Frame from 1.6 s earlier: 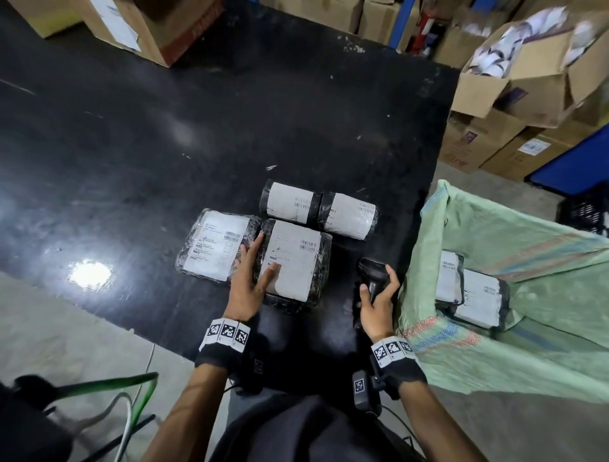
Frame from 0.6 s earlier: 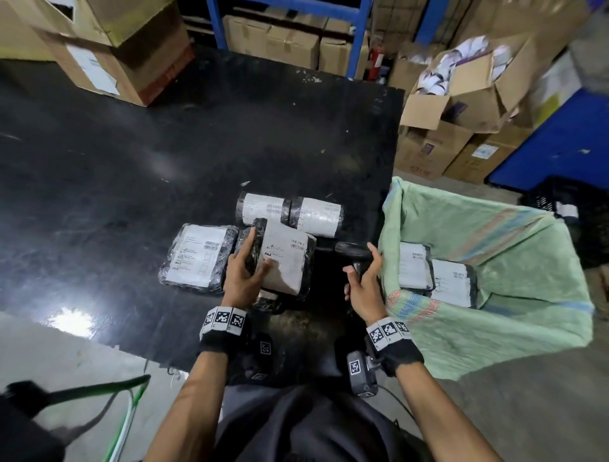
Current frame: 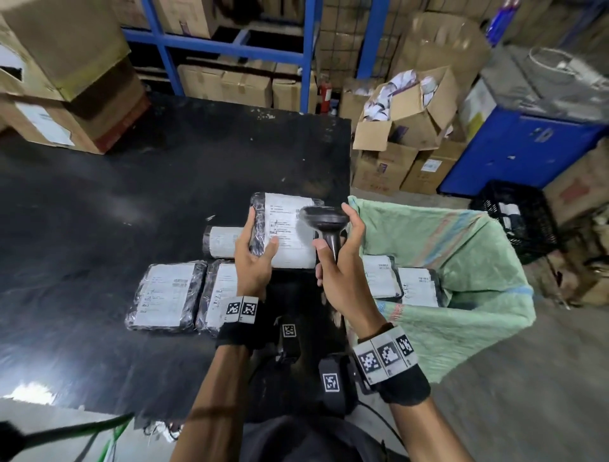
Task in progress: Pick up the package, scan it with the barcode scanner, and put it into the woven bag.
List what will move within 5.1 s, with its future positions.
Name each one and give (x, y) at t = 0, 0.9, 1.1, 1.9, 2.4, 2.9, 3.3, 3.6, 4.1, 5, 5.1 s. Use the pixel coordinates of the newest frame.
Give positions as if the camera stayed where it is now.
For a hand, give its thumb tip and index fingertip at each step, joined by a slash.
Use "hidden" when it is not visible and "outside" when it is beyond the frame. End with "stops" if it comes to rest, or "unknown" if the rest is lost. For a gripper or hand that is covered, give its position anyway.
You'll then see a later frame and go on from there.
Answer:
flat black-wrapped package with white label: (287, 230) (284, 234) (274, 240) (236, 260) (255, 259) (297, 261) (343, 245) (399, 239) (433, 261) (422, 276) (419, 279)
black handheld barcode scanner: (326, 230) (317, 231) (322, 239) (314, 295) stops
left hand: (277, 240)/(254, 213) (275, 245)/(252, 217) (268, 248)/(243, 220) (227, 267)/(198, 245) (245, 266)/(220, 242) (287, 267)/(265, 240) (329, 255)/(312, 223) (384, 236)/(365, 213) (377, 251)/(362, 231) (370, 262)/(360, 234) (370, 264)/(360, 235)
right hand: (321, 238)/(341, 205) (309, 241)/(332, 202) (312, 245)/(335, 210) (302, 300)/(320, 272) (310, 299)/(328, 277) (326, 267)/(340, 242) (369, 252)/(387, 226) (422, 245)/(438, 220) (450, 256)/(455, 239) (438, 276)/(443, 258) (440, 279)/(442, 260)

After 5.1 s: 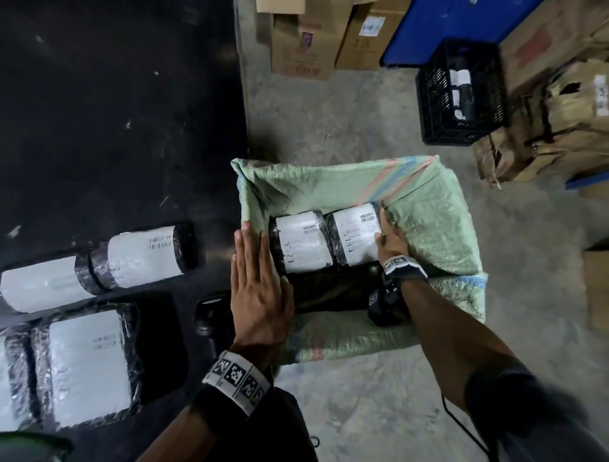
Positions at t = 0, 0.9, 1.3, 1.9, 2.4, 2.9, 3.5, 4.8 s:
flat black-wrapped package with white label: (13, 381) (13, 381) (13, 381) (13, 381) (13, 381) (13, 381) outside outside
black handheld barcode scanner: (214, 322) (214, 322) (214, 322) (214, 322) (214, 322) (212, 327) (207, 330) outside
left hand: (280, 279)/(259, 235) (283, 279)/(257, 235) (209, 302)/(216, 301) outside outside outside outside outside
right hand: (379, 234)/(382, 208) (367, 229)/(371, 225) (331, 235)/(334, 268) (162, 401)/(170, 380) (181, 388)/(203, 344) (178, 361)/(205, 318) (194, 351)/(199, 321) outside

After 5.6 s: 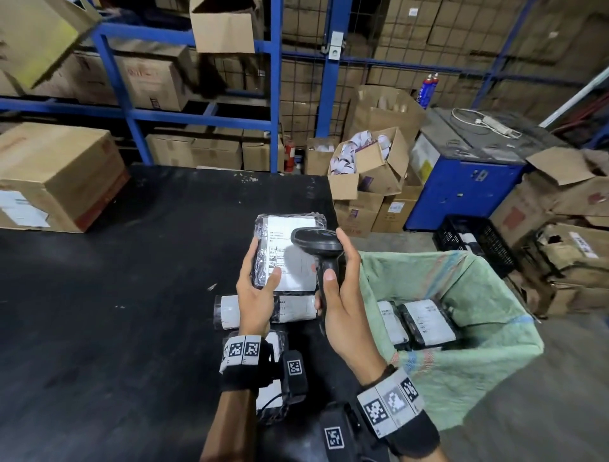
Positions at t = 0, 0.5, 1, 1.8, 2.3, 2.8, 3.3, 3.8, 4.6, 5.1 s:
flat black-wrapped package with white label: (288, 252) (293, 255) (277, 292) (253, 340) (317, 329) (395, 293) (410, 299) (384, 309) (391, 315) (391, 315)
black handheld barcode scanner: (321, 253) (328, 259) (341, 322) (325, 372) (348, 360) stops
left hand: (282, 267)/(259, 239) (287, 270)/(264, 241) (269, 308)/(247, 278) (244, 361)/(217, 334) (309, 345)/(281, 316) (382, 309)/(360, 280) (386, 294)/(363, 280) (379, 305)/(363, 283) (369, 294)/(359, 279) (274, 337)/(269, 321)
right hand: (330, 267)/(337, 230) (336, 274)/(344, 237) (350, 336)/(358, 300) (327, 377)/(329, 353) (358, 344)/(361, 314) (415, 304)/(423, 276) (423, 292)/(421, 276) (398, 310)/(400, 293) (406, 276)/(401, 269) (354, 321)/(346, 309)

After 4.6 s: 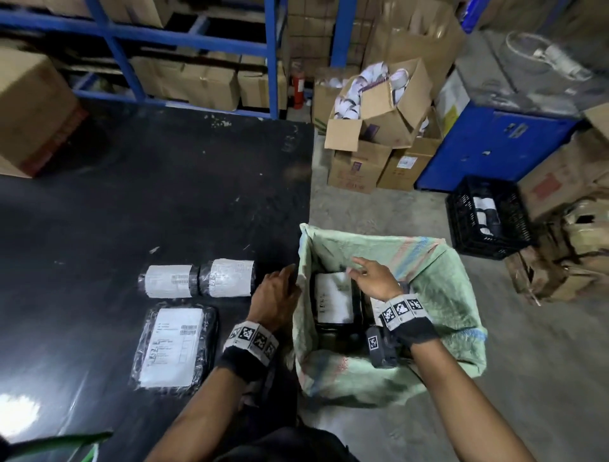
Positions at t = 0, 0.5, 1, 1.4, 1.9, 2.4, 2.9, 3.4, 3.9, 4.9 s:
flat black-wrapped package with white label: (175, 348) (175, 348) (175, 348) (175, 348) (175, 346) (183, 341) (180, 351) (168, 332) (169, 337) (128, 341)
black handheld barcode scanner: (254, 357) (254, 357) (254, 357) (233, 354) (235, 356) (241, 358) (244, 366) (188, 354) (180, 358) (225, 373)
left hand: (297, 285)/(294, 265) (177, 324)/(178, 305) (158, 349)/(142, 324) (167, 359)/(146, 328) (167, 355)/(149, 324) (178, 344)/(154, 323) (173, 364)/(149, 337) (162, 347)/(134, 307) (167, 349)/(140, 307) (125, 352)/(102, 315)
right hand: (348, 268)/(350, 256) (255, 323)/(258, 304) (238, 363)/(262, 329) (232, 364)/(256, 334) (230, 365)/(251, 335) (237, 367)/(252, 335) (239, 370)/(256, 339) (195, 367)/(205, 327) (180, 374)/(187, 333) (215, 384)/(222, 352)

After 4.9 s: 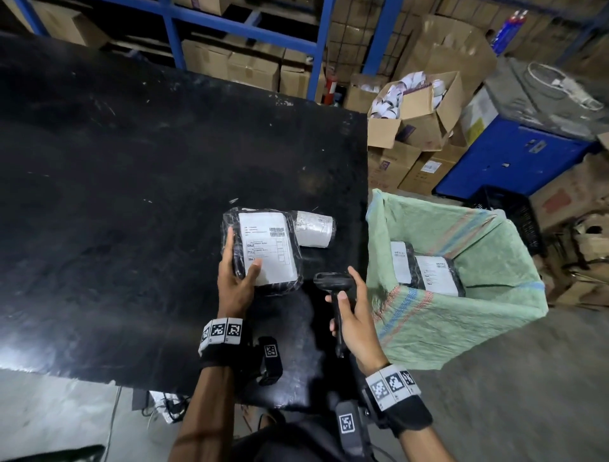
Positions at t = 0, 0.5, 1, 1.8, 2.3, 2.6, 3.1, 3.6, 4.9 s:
flat black-wrapped package with white label: (264, 250) (243, 256) (284, 249) (435, 222) (456, 251) (446, 259) (437, 265) stops
black handheld barcode scanner: (336, 291) (314, 288) (311, 295) stops
left hand: (263, 257)/(234, 230) (239, 266)/(209, 240) (279, 259)/(252, 229) (429, 231)/(407, 198) (405, 245)/(383, 224) (394, 257)/(380, 230) (390, 260)/(385, 223) (401, 243)/(388, 223) (245, 224)/(220, 212)
right hand: (341, 290)/(348, 265) (317, 288)/(325, 271) (331, 277)/(339, 253) (459, 227)/(469, 203) (475, 242)/(473, 227) (460, 256)/(460, 242) (452, 269)/(457, 250) (451, 243)/(453, 238) (317, 285)/(330, 271)

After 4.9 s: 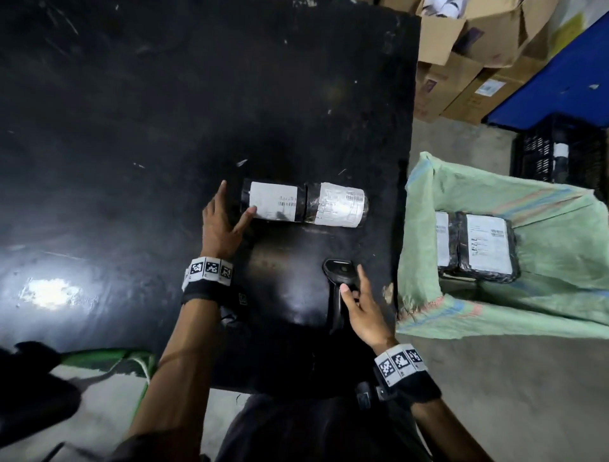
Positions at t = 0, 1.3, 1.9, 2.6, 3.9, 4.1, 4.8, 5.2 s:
cylindrical black-wrapped package with white label: (273, 201) (290, 192) (347, 225) (348, 228) (308, 224) (310, 226) (358, 255) (425, 261)
black handheld barcode scanner: (338, 283) (365, 256) (419, 255) (408, 264) (348, 281) (341, 277) (341, 287) (341, 287)
left hand: (255, 208)/(225, 188) (298, 202)/(263, 173) (356, 247)/(322, 205) (360, 250)/(328, 207) (321, 237)/(285, 205) (323, 240)/(287, 207) (355, 275)/(336, 234) (417, 282)/(402, 238)
right hand: (342, 286)/(358, 265) (364, 276)/(389, 236) (439, 277)/(479, 237) (430, 288)/(464, 244) (351, 289)/(365, 264) (343, 285)/(358, 262) (384, 291)/(415, 243) (447, 288)/(461, 244)

